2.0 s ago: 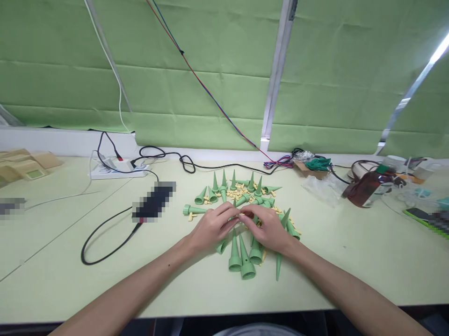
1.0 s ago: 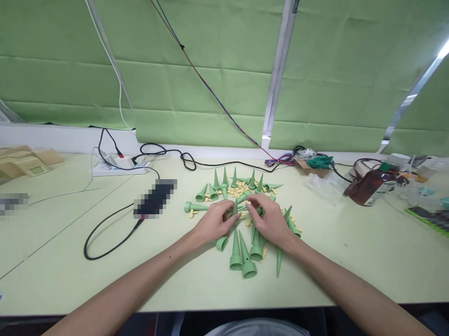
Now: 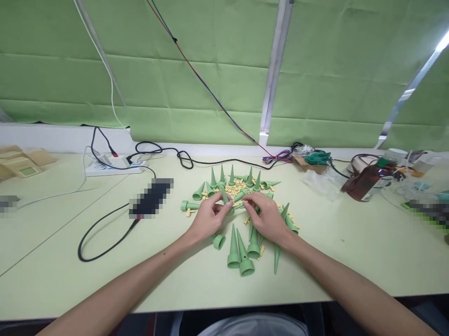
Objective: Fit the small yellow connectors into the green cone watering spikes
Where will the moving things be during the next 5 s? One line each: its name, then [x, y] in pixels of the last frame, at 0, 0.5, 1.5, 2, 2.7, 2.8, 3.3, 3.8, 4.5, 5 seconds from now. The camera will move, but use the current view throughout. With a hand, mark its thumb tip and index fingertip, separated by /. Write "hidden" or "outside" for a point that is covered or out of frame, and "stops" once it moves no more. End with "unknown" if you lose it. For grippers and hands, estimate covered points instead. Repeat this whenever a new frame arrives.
right hand: [246, 203]/[241, 204] [243, 207]/[238, 206] [241, 210]/[237, 208] [241, 209]/[238, 208] [246, 204]/[241, 202] [245, 205]/[240, 204] [240, 211]/[236, 209] [240, 210]/[238, 213] [240, 211]/[236, 209] [239, 210]/[243, 218]

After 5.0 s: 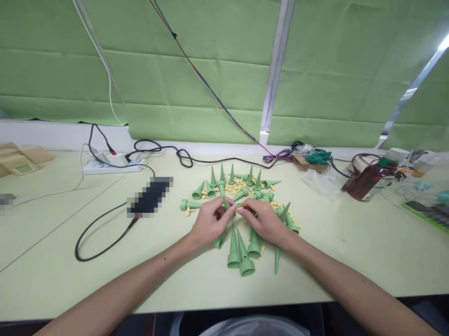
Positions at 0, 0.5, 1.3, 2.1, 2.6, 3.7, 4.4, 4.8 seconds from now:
right hand: [240, 209]/[243, 218] [240, 213]/[236, 206] [240, 207]/[249, 220] [241, 209]/[245, 218] [240, 210]/[240, 213] [240, 210]/[237, 211] stops

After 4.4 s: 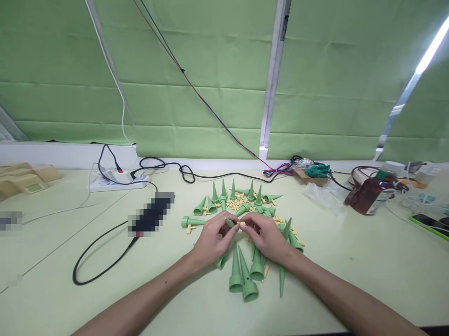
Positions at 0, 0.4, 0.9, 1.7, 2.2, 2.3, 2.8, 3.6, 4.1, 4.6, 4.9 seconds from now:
left hand: [238, 226]/[240, 225] [238, 228]/[241, 225] [239, 229]/[241, 230] [239, 230]/[241, 234] [239, 231]/[241, 235] [239, 231]/[241, 236] [239, 231]/[242, 236] [238, 229]/[246, 226] [238, 230]/[246, 231] stops
right hand: [243, 225]/[239, 227] [243, 226]/[240, 227] [243, 228]/[241, 231] [244, 228]/[245, 233] [244, 230]/[246, 235] [243, 230]/[246, 235] [243, 229]/[250, 238] [245, 226]/[242, 230] [245, 227]/[246, 234] [245, 228]/[247, 235] [245, 228]/[249, 237]

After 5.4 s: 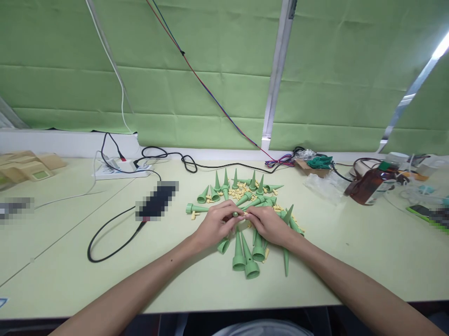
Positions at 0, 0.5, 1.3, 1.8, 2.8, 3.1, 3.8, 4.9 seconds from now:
green cone watering spike: [235, 215] [234, 212] [235, 215] [235, 215] [234, 216] [234, 217] [238, 218] [270, 210]
left hand: [241, 216]/[246, 217] [241, 213]/[243, 215] [241, 216]/[244, 219] [241, 217]/[245, 219] [240, 218]/[243, 220] [242, 217]/[244, 220] [242, 222]/[248, 218] [241, 218]/[226, 232]
right hand: [246, 214]/[252, 224] [245, 216]/[245, 215] [247, 217]/[252, 222] [247, 217]/[250, 222] [244, 218]/[251, 225] [244, 218]/[251, 226] [243, 219]/[237, 213] [261, 205]/[259, 208]

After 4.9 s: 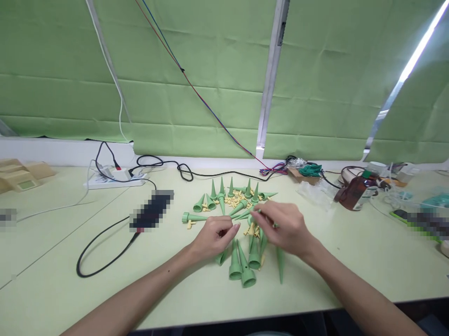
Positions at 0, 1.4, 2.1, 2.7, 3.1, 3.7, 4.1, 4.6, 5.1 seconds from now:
green cone watering spike: [265, 217] [276, 199] stops
green cone watering spike: hidden [262, 221] [262, 221] [262, 223] [261, 220] [243, 198] [232, 216] [235, 208] [230, 205]
left hand: [238, 225]/[224, 240] [239, 226]/[226, 243] [239, 229]/[226, 244] [240, 229]/[226, 243] [240, 230]/[227, 244] [238, 221]/[236, 205] [237, 221]/[239, 217] [238, 218]/[232, 221] [234, 211]/[228, 217]
right hand: [257, 213]/[255, 216] [272, 187]/[277, 195] [267, 191]/[273, 202] [258, 215]/[263, 214] [259, 211]/[265, 216] [252, 190]/[253, 201] [240, 210]/[246, 224] [239, 212]/[248, 227] [238, 214]/[246, 227]

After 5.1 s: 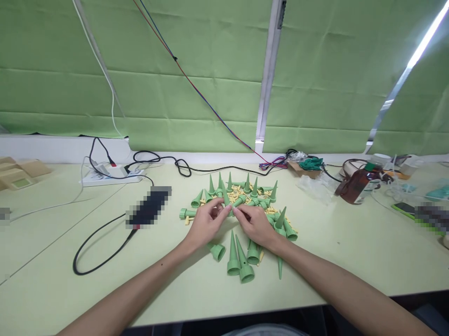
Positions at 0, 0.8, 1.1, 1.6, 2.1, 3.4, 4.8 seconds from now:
green cone watering spike: [227, 201] [224, 204] [228, 209] [230, 209] stops
left hand: [231, 207]/[225, 213] [230, 207]/[222, 218] [232, 208]/[224, 217] [230, 214]/[222, 222] [231, 218]/[226, 226] [235, 224]/[226, 234] [235, 226]/[227, 236]
right hand: [235, 210]/[244, 222] [230, 218]/[243, 228] [229, 223]/[240, 233] [229, 227]/[242, 236] [235, 216]/[243, 230] [231, 200]/[227, 199] [231, 201]/[228, 197]

